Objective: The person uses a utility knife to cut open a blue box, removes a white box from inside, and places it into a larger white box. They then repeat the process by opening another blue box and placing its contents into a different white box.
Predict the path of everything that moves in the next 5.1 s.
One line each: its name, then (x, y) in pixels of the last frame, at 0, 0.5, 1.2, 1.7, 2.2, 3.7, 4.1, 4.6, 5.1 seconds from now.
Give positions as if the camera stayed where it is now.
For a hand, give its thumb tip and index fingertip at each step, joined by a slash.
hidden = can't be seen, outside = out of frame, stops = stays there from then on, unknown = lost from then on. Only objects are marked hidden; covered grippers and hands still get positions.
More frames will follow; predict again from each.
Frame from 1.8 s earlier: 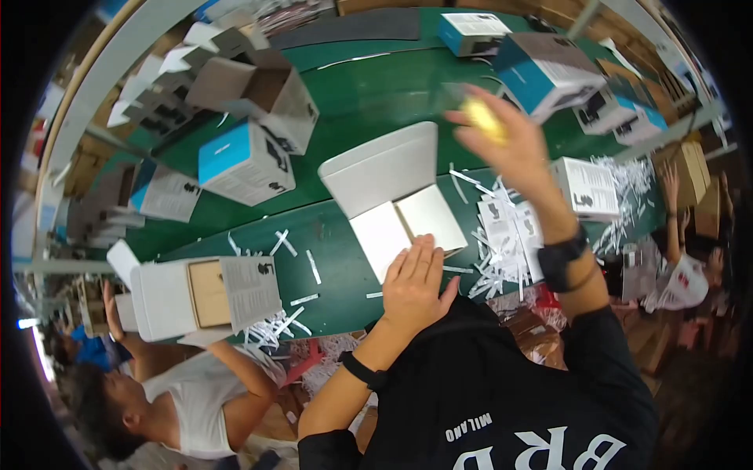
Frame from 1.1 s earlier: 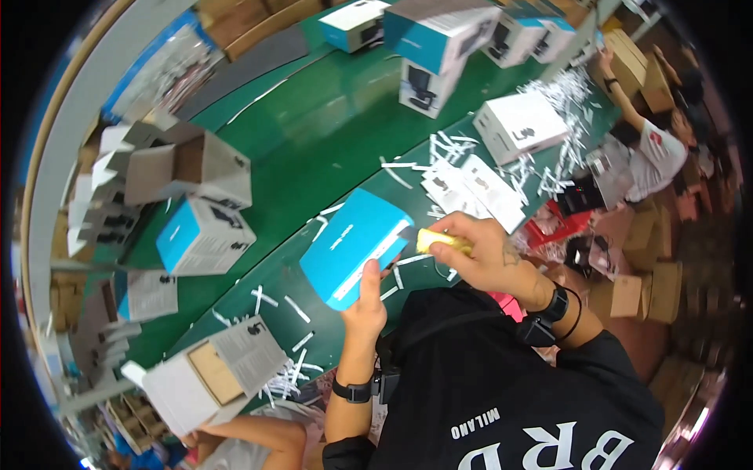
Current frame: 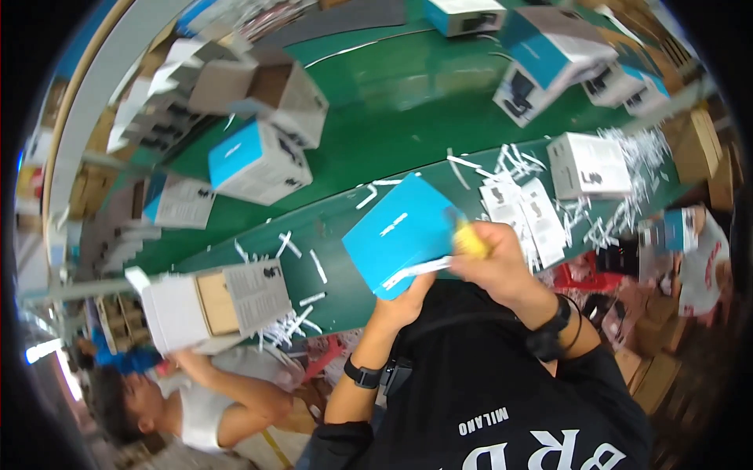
yellow utility knife: (467, 239) (496, 225) (458, 242) (474, 252) (477, 233) (464, 244) (463, 232) (459, 223) (457, 236)
blue and white product box: (402, 235) (401, 238) (400, 238) (406, 236) (410, 219) (412, 217) (419, 211) (413, 221) (410, 221)
left hand: (431, 267)/(428, 248) (436, 267)/(433, 249) (392, 302)/(358, 283) (408, 285)/(392, 260) (413, 267)/(394, 249) (438, 261)/(432, 255) (449, 252)/(413, 189) (421, 260)/(401, 191) (428, 267)/(414, 195)
right hand: (455, 259)/(461, 249) (487, 241)/(479, 187) (450, 254)/(447, 228) (462, 258)/(459, 241) (464, 237)/(460, 218) (460, 239)/(450, 225) (455, 241)/(447, 224) (451, 226)/(451, 215) (440, 242)/(452, 225)

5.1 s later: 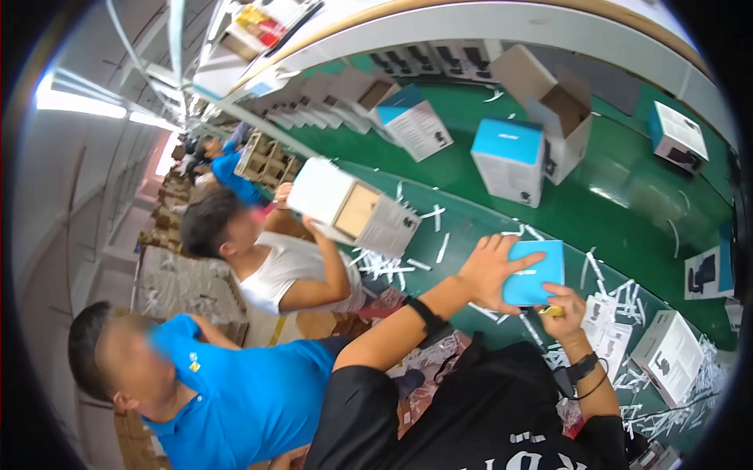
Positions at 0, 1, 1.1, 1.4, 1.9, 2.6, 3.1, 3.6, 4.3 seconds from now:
yellow utility knife: (551, 310) (582, 341) (586, 340) (604, 361) (615, 361) (608, 369) (658, 448) (671, 356) (689, 370)
blue and white product box: (532, 273) (521, 276) (525, 274) (604, 256) (675, 234) (680, 230) stops
blue and white product box: (558, 121) (558, 121) (558, 121) (558, 121) (564, 129) (571, 140) (615, 252) (490, 239) (449, 225)
blue and white product box: (667, 356) (667, 356) (667, 356) (667, 356) (667, 356) (667, 356) (667, 356) (673, 356) (693, 359)
left hand: (516, 312)/(548, 258) (531, 309)/(544, 245) (537, 308)/(550, 246) (614, 286)/(630, 229) (674, 232)/(689, 198) (564, 120)/(557, 108) (589, 181)/(572, 160) (455, 254)/(444, 246) (442, 253)/(440, 238)
right hand: (538, 304)/(554, 299) (579, 341)/(582, 338) (578, 344)/(581, 341) (591, 373)/(595, 370) (607, 366)/(607, 363) (604, 372)/(611, 361) (656, 447)/(662, 436) (669, 357)/(680, 350) (678, 372)/(681, 380)

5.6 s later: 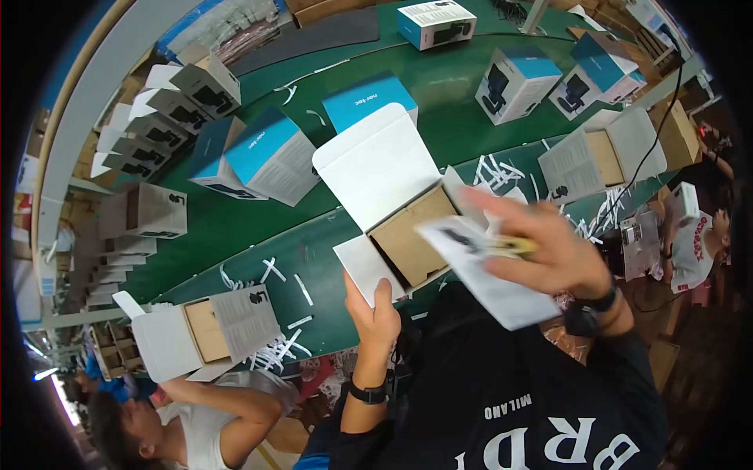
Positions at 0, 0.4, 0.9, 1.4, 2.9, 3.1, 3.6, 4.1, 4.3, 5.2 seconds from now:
yellow utility knife: (508, 246) (374, 282) (434, 289) (434, 319) (501, 246) (490, 235) (535, 190) (430, 245) (422, 250) (410, 240)
blue and white product box: (400, 229) (415, 214) (422, 221) (410, 227) (424, 217) (428, 220) (439, 218) (423, 224) (422, 224) (410, 222)
white instruction leaflet: (485, 273) (343, 244) (401, 245) (417, 290) hidden hidden hidden hidden hidden hidden
left hand: (385, 281)/(359, 253) (387, 285)/(358, 258) (388, 286)/(360, 259) (391, 288)/(350, 263) (469, 275)/(457, 234) (468, 276)/(458, 235) (469, 264)/(460, 238) (471, 276)/(471, 261) (470, 277)/(471, 265) (456, 277)/(460, 264)
right hand: (502, 260)/(474, 198) (372, 256)/(345, 228) (399, 270)/(399, 244) (417, 303)/(409, 283) (492, 235)/(499, 251) (483, 236)/(499, 240) (531, 213)/(533, 194) (428, 253)/(433, 242) (415, 262)/(422, 248) (404, 249)/(415, 230)

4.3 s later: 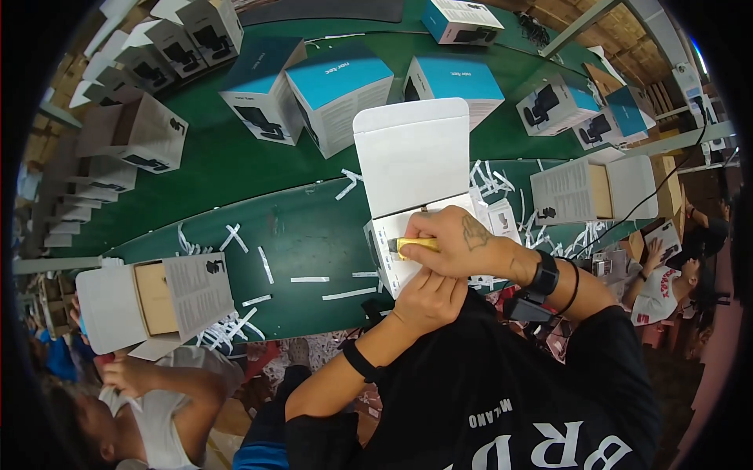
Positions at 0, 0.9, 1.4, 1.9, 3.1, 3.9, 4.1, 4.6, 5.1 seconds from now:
yellow utility knife: (414, 246) (403, 232) (373, 263) (454, 124) (474, 259) (461, 260) (500, 248) (537, 253) (428, 264)
blue and white product box: (414, 217) (403, 212) (397, 213) (392, 216) (424, 243) (411, 238) (411, 242) (395, 244) (365, 235)
white adhesive backing strip: hidden hidden hidden hidden (437, 259) (415, 277) (436, 269) hidden hidden
left hand: (457, 282)/(460, 270) (444, 280)/(451, 267) (433, 286)/(437, 274) (434, 287)/(436, 266) (434, 278)/(432, 253) (416, 279)/(420, 261) (415, 281)/(418, 261) (391, 285)/(396, 261) (341, 288)/(323, 267)
right hand: (406, 258)/(413, 243) (396, 242)/(409, 223) (372, 280)/(383, 263) (449, 129)/(441, 114) (467, 268)/(471, 249) (447, 266)/(464, 245) (470, 259)/(487, 245) (516, 268)/(530, 245) (412, 275)/(421, 246)

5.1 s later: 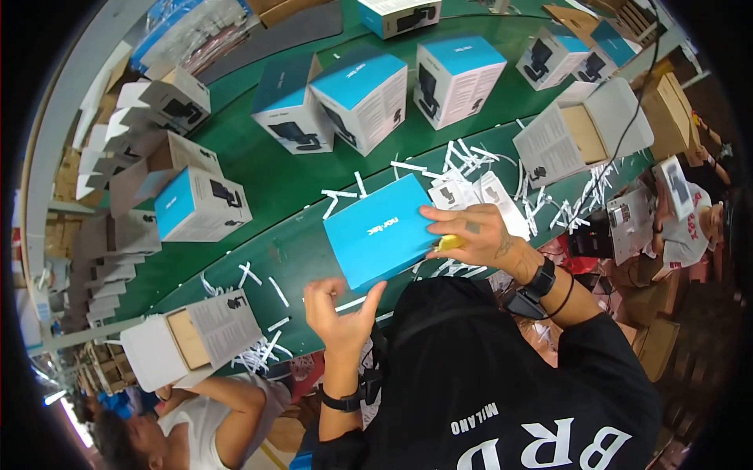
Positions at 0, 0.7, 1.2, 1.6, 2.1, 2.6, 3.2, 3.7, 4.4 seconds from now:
yellow utility knife: (448, 243) (428, 275) (419, 277) (531, 200) (569, 151) (575, 114) (456, 332) (522, 213) (334, 278)
blue and white product box: (382, 231) (372, 238) (388, 240) (427, 130) (390, 56) (450, 32) stops
blue and white product box: (574, 135) (574, 135) (574, 135) (574, 135) (570, 127) (550, 122) (401, 242) (348, 234) (371, 213)
white instruction leaflet: hidden hidden hidden hidden hidden hidden (531, 210) (508, 214) (283, 240)
left hand: (372, 288)/(351, 273) (379, 285)/(378, 271) (388, 281)/(381, 209) (324, 135)/(310, 108) (309, 45)/(310, 47) (443, 189)/(415, 152) (390, 287)/(367, 251) (306, 279)/(304, 271) (330, 303)/(306, 279)
right hand: (436, 259)/(436, 228) (420, 270)/(420, 261) (412, 276)/(418, 266) (516, 207)/(523, 197) (566, 166)/(575, 146) (577, 134)/(576, 116) (464, 341)/(452, 335) (509, 223)/(523, 219) (328, 282)/(339, 273)

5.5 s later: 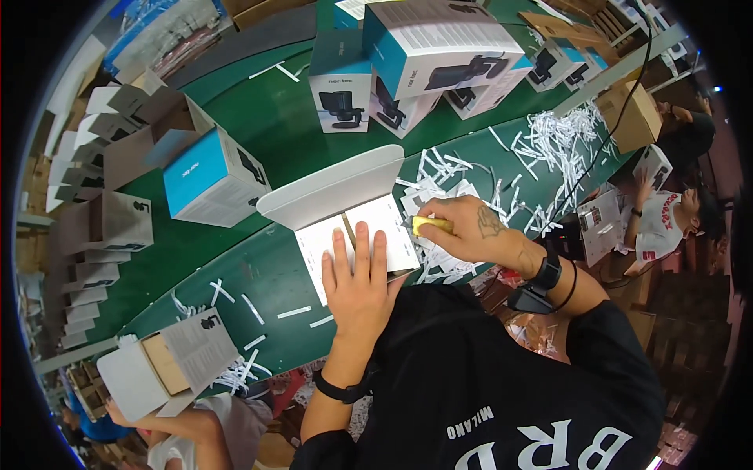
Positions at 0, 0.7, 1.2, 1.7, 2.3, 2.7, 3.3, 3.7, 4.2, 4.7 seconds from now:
yellow utility knife: (428, 224) (422, 224) (476, 254) (418, 284) (392, 248) (336, 261) (315, 268) (306, 273) (299, 314) (394, 161)
blue and white product box: (351, 235) (355, 237) (355, 231) (352, 236) (350, 241) (339, 240) (348, 237) (339, 238) (346, 239) (320, 252)
white adhesive backing strip: (404, 233) (407, 233) (407, 262) (407, 302) hidden hidden hidden hidden hidden hidden
left hand: (400, 275)/(381, 233) (403, 276)/(382, 237) (403, 276)/(386, 235) (385, 300)/(386, 284) (356, 339)/(326, 312) (384, 310)/(353, 277) (369, 302)/(357, 281) (366, 304)/(355, 286) (370, 312)/(359, 293) (358, 306)/(340, 285)
right hand: (425, 232)/(426, 220) (410, 236)/(425, 226) (470, 280)/(491, 255) (422, 291)/(431, 275) (386, 256)/(380, 238) (338, 267)/(339, 250) (314, 269)/(321, 258) (303, 278)/(310, 260) (308, 332)/(310, 312) (366, 188)/(356, 143)

